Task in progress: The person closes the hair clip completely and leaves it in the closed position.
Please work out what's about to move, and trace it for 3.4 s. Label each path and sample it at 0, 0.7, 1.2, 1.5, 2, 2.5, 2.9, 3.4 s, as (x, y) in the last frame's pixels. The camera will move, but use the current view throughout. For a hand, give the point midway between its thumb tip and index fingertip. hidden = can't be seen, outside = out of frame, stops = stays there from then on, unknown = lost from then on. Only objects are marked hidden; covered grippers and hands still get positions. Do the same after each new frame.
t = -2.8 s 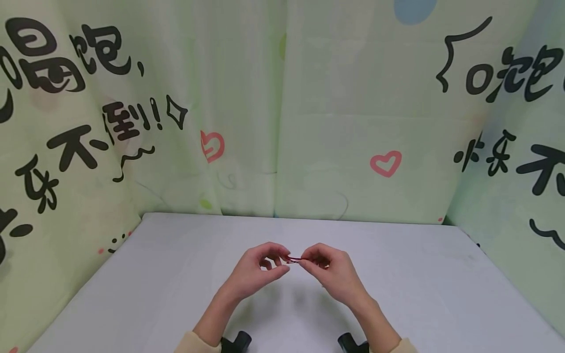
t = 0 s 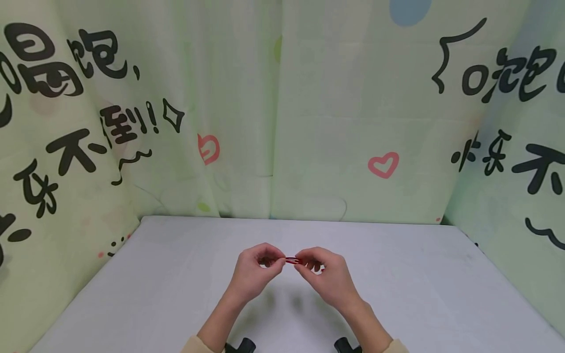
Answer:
red snap hair clip: (293, 261) (293, 261) (293, 262) (294, 264) (298, 265) (303, 266) (305, 269) (306, 273)
left hand: (292, 258) (292, 258) (290, 257) (287, 255) (284, 255) (279, 254) (275, 252) (264, 251)
right hand: (303, 262) (303, 262) (306, 263) (306, 264) (309, 264) (314, 265) (316, 269) (317, 273)

